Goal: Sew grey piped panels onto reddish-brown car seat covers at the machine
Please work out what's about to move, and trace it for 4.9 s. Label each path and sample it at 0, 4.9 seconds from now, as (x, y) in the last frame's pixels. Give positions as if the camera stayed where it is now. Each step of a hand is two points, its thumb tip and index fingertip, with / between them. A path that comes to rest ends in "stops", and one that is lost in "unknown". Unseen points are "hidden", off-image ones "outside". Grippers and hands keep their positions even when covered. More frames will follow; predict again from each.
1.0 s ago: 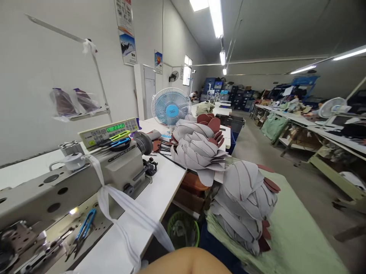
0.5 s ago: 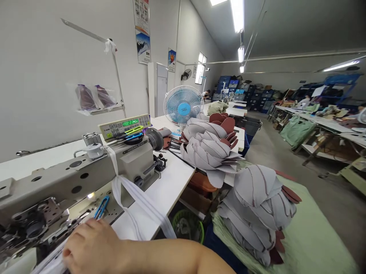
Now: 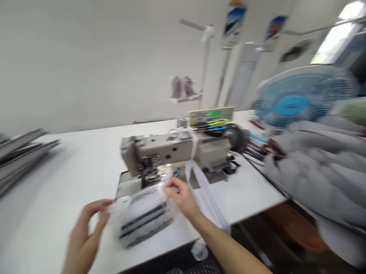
right hand: (165, 188)/(162, 190) (244, 156)/(245, 152)

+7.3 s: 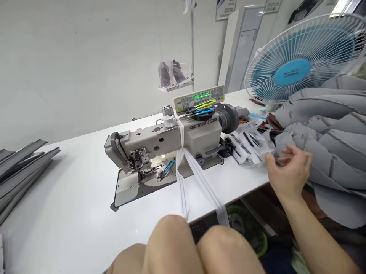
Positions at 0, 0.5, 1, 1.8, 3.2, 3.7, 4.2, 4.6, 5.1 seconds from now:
clear plastic bag of black and white strips: (250, 146) (246, 144) (248, 145) (255, 137) hidden hidden hidden hidden hidden
bundle of black and white piping strips: hidden hidden hidden hidden outside outside outside (76, 253) (70, 254)
blue thread snips: (166, 169) (166, 169) (166, 169) (166, 169) (166, 169) (166, 169) (166, 169) (167, 168) (152, 207)
white tie band with label: hidden hidden hidden hidden hidden hidden (71, 220) (119, 212) (124, 224)
right hand: (266, 154)/(284, 145) (241, 151)/(247, 148) (242, 145)/(247, 142) (241, 115)/(240, 108) unknown

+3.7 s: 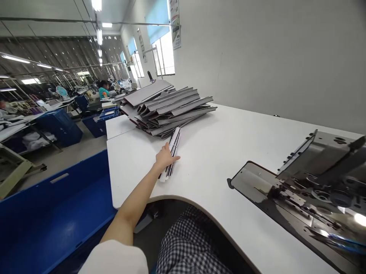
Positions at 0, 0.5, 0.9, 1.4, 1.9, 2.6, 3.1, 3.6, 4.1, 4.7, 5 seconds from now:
bundle of black and white piping strips: (171, 154) (225, 159) (272, 217) (245, 199) (246, 198) (257, 188) (276, 199) (258, 163) (276, 231) outside outside
blue thread snips: (337, 242) (337, 242) (349, 239) (310, 258) (268, 224) (341, 262) (341, 262) (341, 262) (329, 254) outside outside
white tie band with label: hidden (216, 160) (246, 196) (239, 206) (241, 209) (245, 199) (205, 148) (199, 158) stops
left hand: (179, 156)/(168, 144) (233, 178)/(216, 158) (248, 207)/(262, 216) (253, 226)/(251, 219) (257, 230)/(247, 213) (257, 203)/(254, 198) (207, 146)/(199, 151) (291, 200)/(282, 180) (261, 259)/(260, 245) outside outside

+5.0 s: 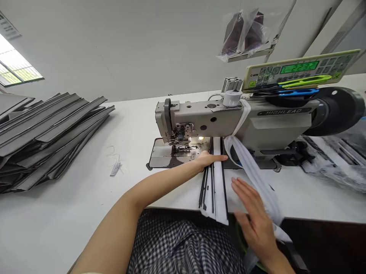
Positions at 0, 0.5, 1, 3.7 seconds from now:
bundle of black and white piping strips: (213, 180) (213, 153) (220, 148) (222, 151)
left hand: (229, 158)/(221, 160) (230, 138)/(227, 137) unknown
right hand: (232, 204)/(231, 184) (221, 170)/(213, 157) (223, 172)/(220, 163) (168, 181)/(170, 167)

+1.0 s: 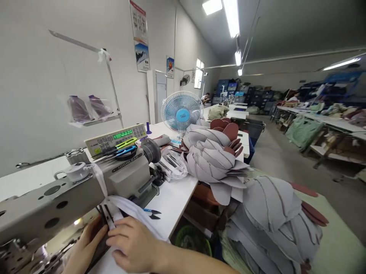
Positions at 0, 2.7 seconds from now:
right hand: (110, 256)/(105, 245) outside

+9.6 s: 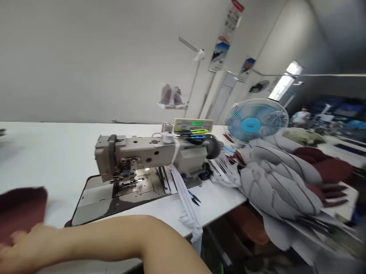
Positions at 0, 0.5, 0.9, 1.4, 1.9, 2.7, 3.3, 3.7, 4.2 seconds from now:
grey piped panel: hidden hidden hidden outside outside (44, 216) (37, 225) (38, 222) (30, 234)
reddish-brown seat cover piece: hidden hidden (30, 260) outside outside outside outside outside outside

